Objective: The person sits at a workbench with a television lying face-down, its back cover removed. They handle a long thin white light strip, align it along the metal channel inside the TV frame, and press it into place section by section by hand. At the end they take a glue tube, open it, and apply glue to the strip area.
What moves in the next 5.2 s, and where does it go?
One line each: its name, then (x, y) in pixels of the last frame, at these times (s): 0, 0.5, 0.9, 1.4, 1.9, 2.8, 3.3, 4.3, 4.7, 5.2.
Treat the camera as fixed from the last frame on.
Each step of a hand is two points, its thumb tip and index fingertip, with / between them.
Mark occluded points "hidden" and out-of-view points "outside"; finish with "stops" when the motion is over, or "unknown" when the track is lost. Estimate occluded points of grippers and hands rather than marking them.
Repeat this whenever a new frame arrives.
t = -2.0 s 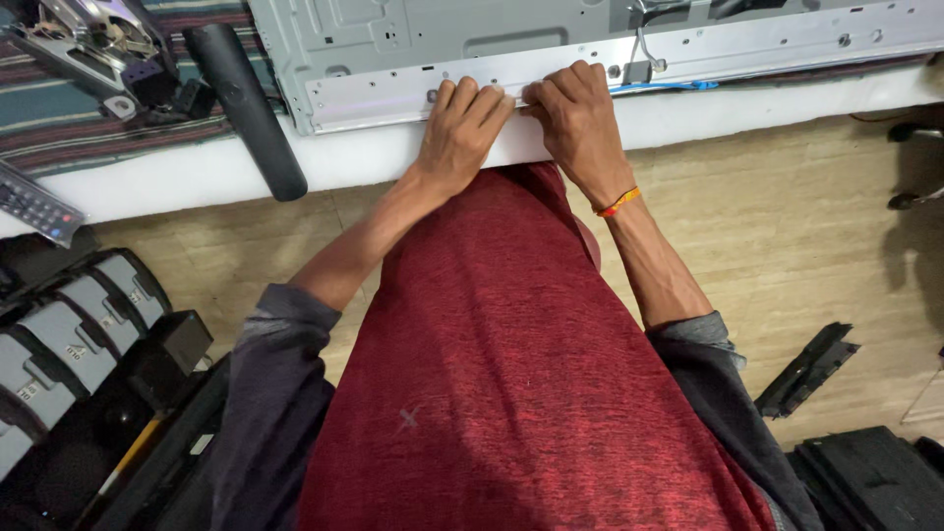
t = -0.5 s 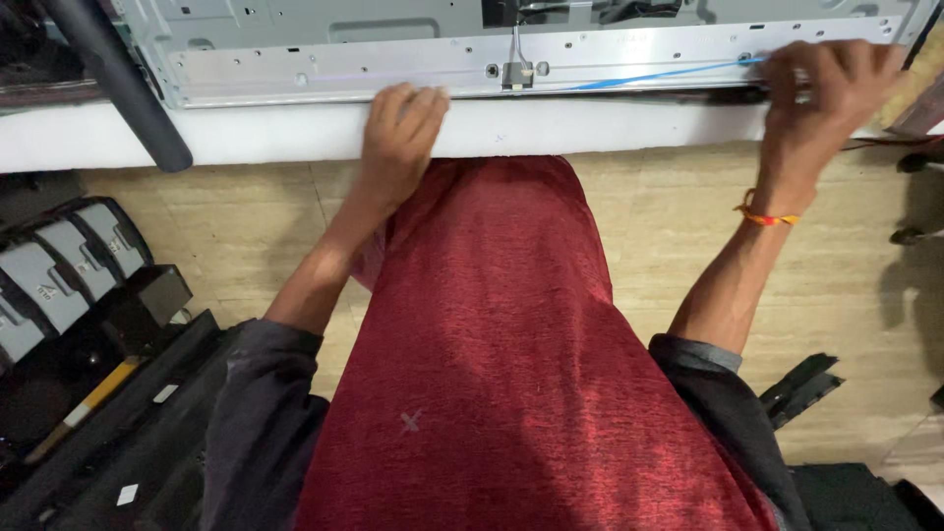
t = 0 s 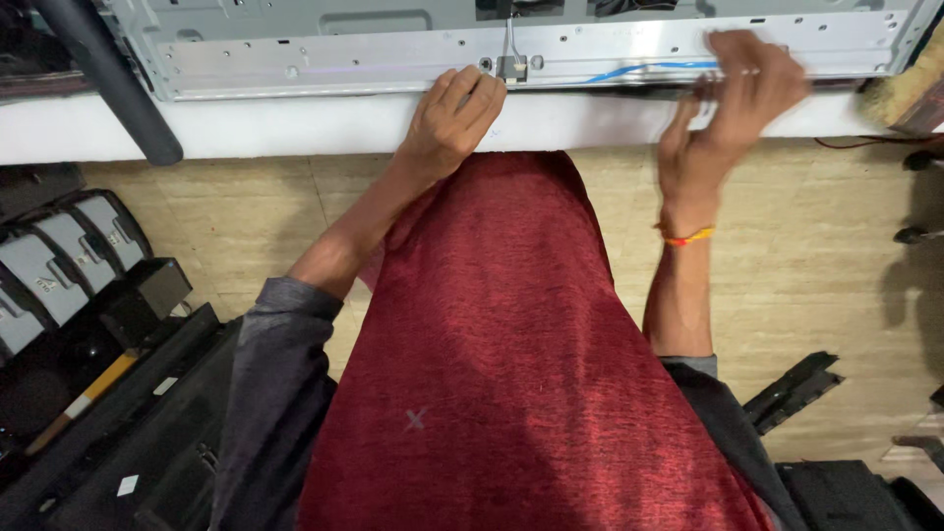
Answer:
blue tape backing strip: (664, 66) (730, 68) (730, 68) (730, 68) (776, 73) (790, 70) (790, 70) (720, 77) (695, 80) (789, 76)
long thin white light strip: (516, 87) (513, 87) (517, 84) (519, 81) (516, 82) (506, 69) (503, 71) (500, 80) stops
left hand: (487, 97)/(498, 80) (493, 92)/(502, 73) (512, 90)/(509, 74) (522, 86)/(513, 70) (519, 84)/(509, 74) (567, 77)/(577, 51) (570, 78)/(569, 65) (617, 92)/(644, 69) (627, 81)/(647, 68) (634, 84)/(652, 68)
right hand: (685, 104)/(691, 46) (532, 87)/(527, 76) (561, 96)/(571, 59) (580, 84)/(588, 77) (804, 88)/(814, 39) (597, 68)/(593, 61) (660, 85)/(681, 57) (706, 93)/(725, 71) (709, 79)/(716, 82) (730, 82)/(737, 77)

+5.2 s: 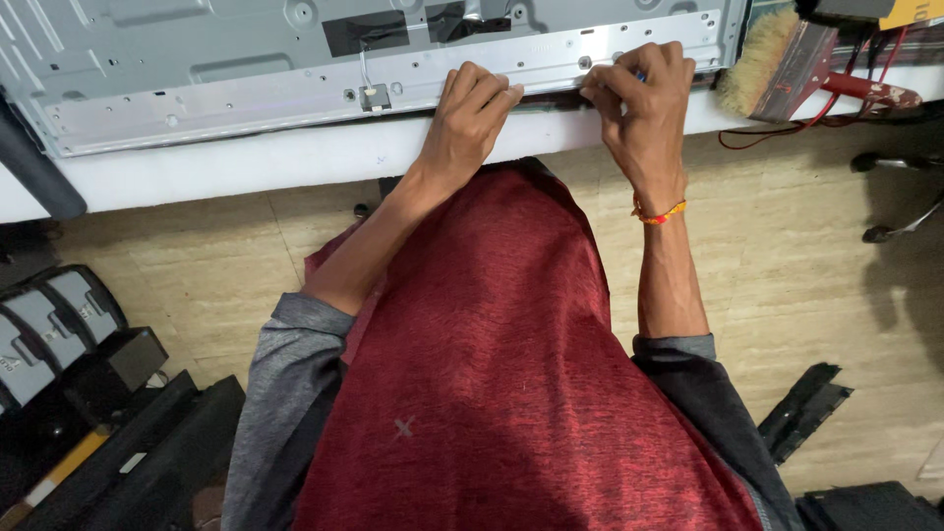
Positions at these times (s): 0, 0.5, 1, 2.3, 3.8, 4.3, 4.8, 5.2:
blue tape backing strip: (637, 77) (692, 64) (686, 65) hidden (790, 62) (772, 65) (795, 65) (795, 65)
left hand: (510, 103)/(519, 86) (509, 103)/(520, 86) (516, 103)/(517, 90) (558, 102)/(580, 83) (582, 98)/(597, 82) stops
right hand: (595, 90)/(597, 84) (770, 75)/(775, 44) (545, 99)/(546, 83) (629, 92)/(636, 83) (897, 62)/(926, 50) (889, 87)/(942, 43) (680, 93)/(703, 69) (696, 87)/(699, 78)

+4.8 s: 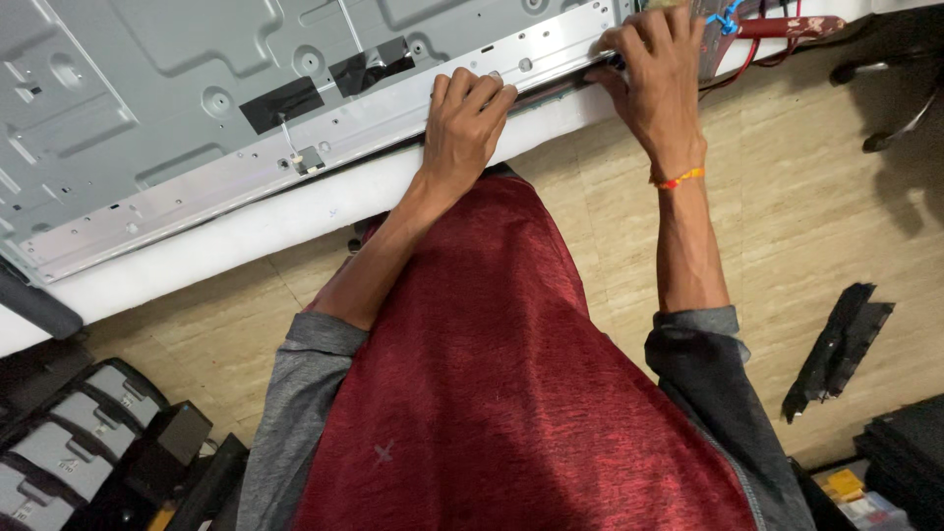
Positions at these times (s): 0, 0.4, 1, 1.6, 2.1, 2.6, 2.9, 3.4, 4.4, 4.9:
left hand: (504, 104)/(510, 89) (502, 106)/(508, 91) (501, 103)/(507, 88) (519, 99)/(519, 77) (523, 83)/(531, 71) (534, 79)/(538, 70) (534, 84)/(538, 73) (539, 83)/(535, 71) (584, 73)/(574, 52) (595, 75)/(585, 57)
right hand: (597, 74)/(608, 48) (612, 64)/(610, 56) (580, 65)/(582, 63) (565, 72)/(565, 68) (554, 78)/(557, 63) (563, 65)/(558, 52) (565, 65)/(563, 63) (553, 72)/(564, 49) (605, 66)/(635, 23) (607, 63)/(632, 34)

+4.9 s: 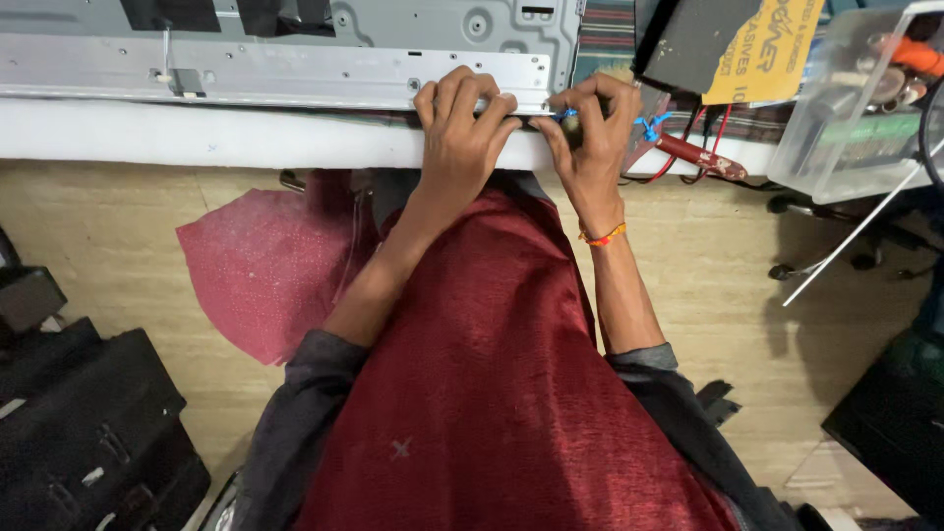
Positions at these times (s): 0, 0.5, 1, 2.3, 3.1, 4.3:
long thin white light strip: (192, 100) (197, 96) (196, 96) (196, 101) (192, 90) (197, 79)
left hand: (517, 125)/(508, 106) (504, 127)/(492, 108) (505, 123)/(518, 103) (471, 107)/(471, 93) (430, 105)/(429, 92) (358, 97)/(359, 78)
right hand: (530, 120)/(559, 103) (528, 121)/(533, 105) (539, 117)/(536, 104) (496, 110)/(490, 99) (470, 101)/(449, 87) (400, 106)/(374, 83)

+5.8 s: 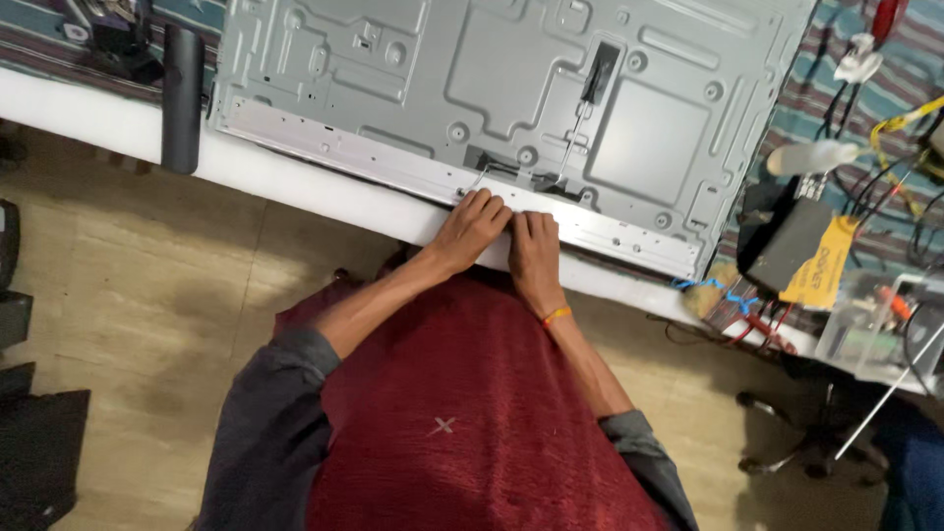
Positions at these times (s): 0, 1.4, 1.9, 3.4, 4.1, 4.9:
long thin white light strip: (460, 204) (453, 206) (449, 206) (447, 202) (443, 203) (439, 204)
left hand: (496, 226)/(505, 219) (422, 200)/(420, 193) (412, 199)/(408, 191) (318, 175)/(317, 162) (296, 167)/(285, 152) (260, 150)/(255, 148)
right hand: (521, 236)/(516, 220) (470, 220)/(459, 205) (454, 211)/(448, 202) (343, 183)/(339, 170) (320, 176)/(312, 157) (295, 160)/(285, 152)

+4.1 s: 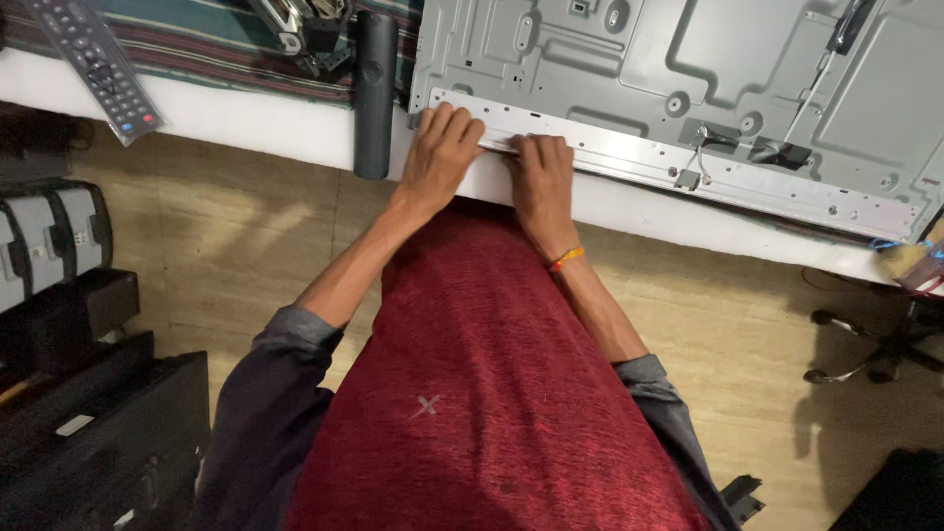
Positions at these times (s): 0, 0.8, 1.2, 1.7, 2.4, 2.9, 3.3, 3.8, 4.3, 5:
slim black remote control: (375, 94) (375, 94) (376, 87) (378, 64) (381, 70) (384, 89) stops
left hand: (482, 150)/(479, 137) (444, 134)/(443, 134) (440, 141)/(437, 126) (432, 137)/(423, 116) (432, 135)/(434, 121) (454, 141)/(451, 125) (444, 137)/(446, 124) (451, 143)/(448, 127) (460, 137)/(462, 130) (476, 144)/(479, 137)
right hand: (517, 161)/(516, 143) (483, 144)/(476, 137) (472, 146)/(464, 133) (454, 140)/(455, 131) (452, 140)/(449, 127) (472, 144)/(470, 132) (474, 140)/(464, 134) (472, 145)/(468, 128) (481, 137)/(479, 125) (494, 147)/(492, 117)

